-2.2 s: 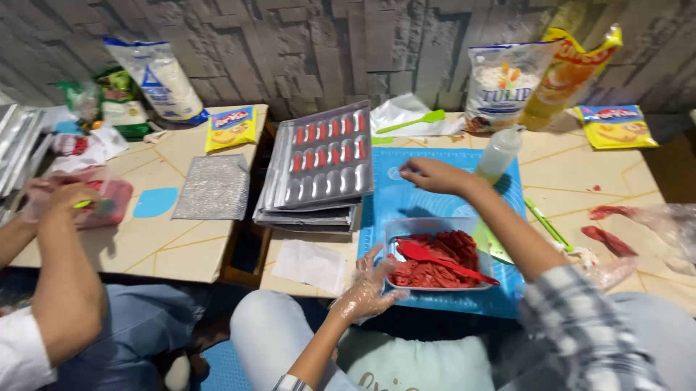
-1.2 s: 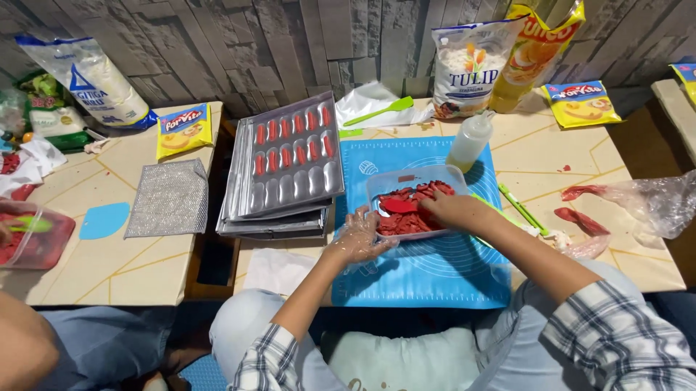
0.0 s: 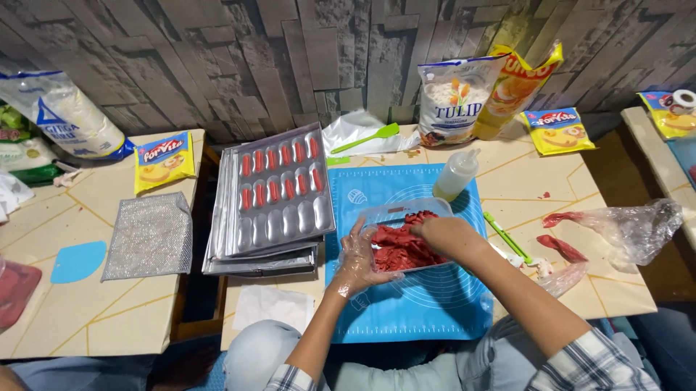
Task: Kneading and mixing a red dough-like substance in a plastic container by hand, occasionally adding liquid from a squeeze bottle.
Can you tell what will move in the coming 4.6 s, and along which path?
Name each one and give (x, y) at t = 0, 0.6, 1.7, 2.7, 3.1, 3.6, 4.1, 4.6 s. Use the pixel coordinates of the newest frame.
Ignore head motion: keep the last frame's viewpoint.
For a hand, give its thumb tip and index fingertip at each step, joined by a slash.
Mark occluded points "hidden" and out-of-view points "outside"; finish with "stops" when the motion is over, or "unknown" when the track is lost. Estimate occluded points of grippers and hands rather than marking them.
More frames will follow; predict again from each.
clear plastic container of red dough: (407, 238) (409, 230) (409, 218) (411, 232) (412, 228) (414, 227) (399, 239) (396, 242)
red spatula: (422, 224) (399, 227) (399, 209) (411, 239) (409, 227) (410, 230) (411, 233) (418, 232)
left hand: (401, 281)/(377, 231) (404, 276)/(381, 223) (404, 259)/(382, 218) (400, 291)/(391, 262) (404, 290)/(401, 260) (400, 288)/(398, 256) (344, 265)/(359, 257) (362, 277)/(365, 261)
right hand: (434, 237)/(416, 232) (406, 234)/(401, 235) (423, 248)/(429, 242) (403, 228)/(406, 226) (406, 232)/(398, 225) (397, 236)/(383, 226) (399, 235)/(393, 230) (394, 236)/(395, 238)

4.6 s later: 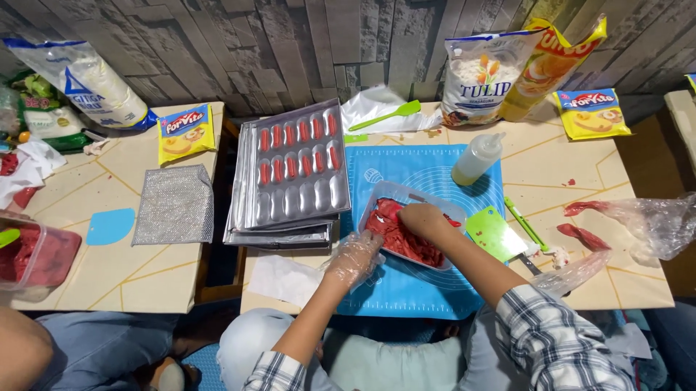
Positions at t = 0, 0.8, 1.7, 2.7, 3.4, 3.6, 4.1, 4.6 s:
clear plastic container of red dough: (411, 227) (423, 239) (418, 234) (425, 234) (417, 238) stops
red spatula: (435, 220) hidden (431, 216) (437, 219) (435, 218) (434, 218) (443, 233) (439, 226)
left hand: (376, 259)/(380, 244) (382, 245)/(383, 218) (403, 285)/(407, 250) (417, 313)/(428, 277) (407, 299)/(400, 284) (394, 297)/(389, 282) (397, 300)/(393, 271) (401, 302)/(401, 276)
right hand: (409, 221)/(410, 223) (438, 236)/(435, 235) (406, 214)/(402, 214) (404, 221)/(410, 225) (413, 221)/(413, 221) (415, 224)/(418, 228) (423, 232)/(419, 229) (410, 222)/(417, 227)

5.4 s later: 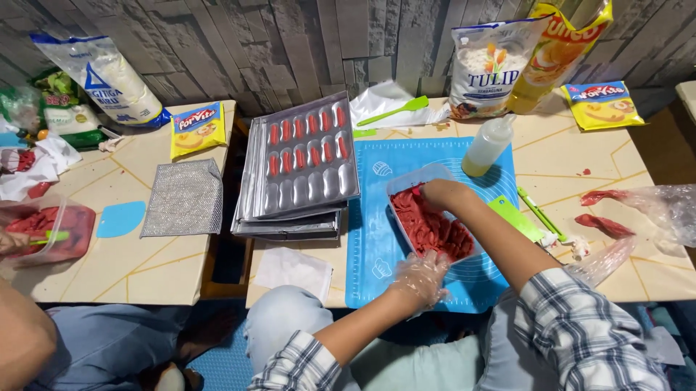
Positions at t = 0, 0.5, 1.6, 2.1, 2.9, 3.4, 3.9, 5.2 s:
red spatula: hidden hidden (421, 198) (422, 198) (466, 224) (454, 233) (449, 220) (464, 216)
left hand: (445, 289)/(443, 257) (437, 290)/(429, 271) (391, 251)/(398, 255) (391, 253)/(397, 254) (403, 271)/(410, 255) (399, 272)/(413, 257) (407, 274)/(414, 263) (409, 267)/(417, 258)
right hand: (432, 210)/(425, 197) (429, 215)/(423, 204) (430, 212)/(418, 208) (427, 216)/(422, 211) (443, 227)/(412, 215) (427, 231)/(415, 222) (426, 223)/(423, 225) (441, 219)/(427, 214)

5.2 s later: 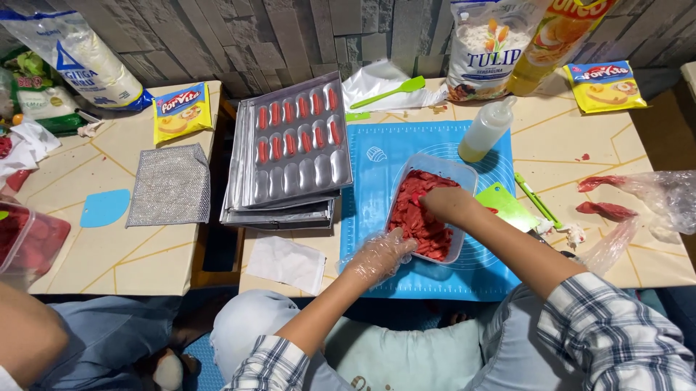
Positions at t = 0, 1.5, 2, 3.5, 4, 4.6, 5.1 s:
red spatula: (461, 206) (474, 194) (463, 193) (465, 172) (466, 172) (449, 167) (444, 175)
right hand: (438, 209)/(423, 204) (454, 193)/(454, 197) (442, 193)/(437, 192) (457, 174)/(449, 164) (453, 177)/(445, 171) (426, 178)/(406, 177) (414, 185)/(408, 184)

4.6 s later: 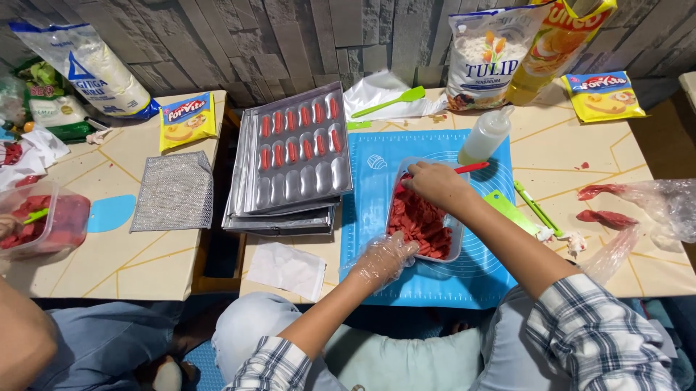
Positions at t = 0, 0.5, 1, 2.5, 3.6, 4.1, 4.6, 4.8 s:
red spatula: (448, 173) (444, 180) (454, 190) (479, 211) (447, 181) (441, 210) (456, 200) (478, 200)
left hand: (396, 263)/(415, 250) (399, 262)/(412, 251) (402, 259)/(414, 249) (401, 258)/(416, 243) (404, 290)/(409, 256) (407, 277)/(407, 256) stops
right hand: (426, 184)/(406, 183) (414, 191)/(409, 190) (421, 201)/(421, 201) (455, 236)/(434, 233) (422, 197)/(405, 192) (408, 210)/(404, 209) (425, 206)/(404, 203) (446, 209)/(423, 194)

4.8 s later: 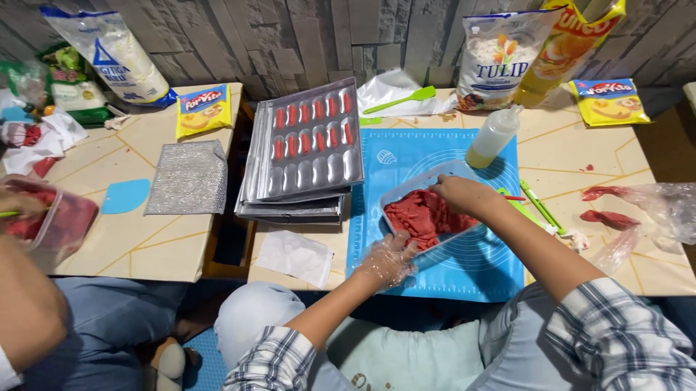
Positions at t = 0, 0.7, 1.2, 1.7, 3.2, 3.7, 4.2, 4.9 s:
clear plastic container of red dough: (436, 210) (437, 210) (437, 209) (435, 209) (434, 211) (428, 228) stops
red spatula: (485, 195) (458, 214) (458, 205) (462, 194) (505, 223) (473, 207) (446, 220) (464, 217)
left hand: (411, 268)/(414, 246) (412, 268)/(410, 248) (411, 270)/(410, 248) (411, 268)/(410, 248) (391, 257)/(396, 242) (376, 254)/(382, 217) (382, 259)/(380, 224) (384, 259)/(381, 231)
right hand: (454, 203)/(432, 188) (437, 218)/(423, 213) (423, 207)/(420, 208) (432, 196)/(416, 193) (471, 228)/(456, 226) (443, 212)/(414, 201) (402, 223)/(405, 220) (430, 224)/(417, 223)

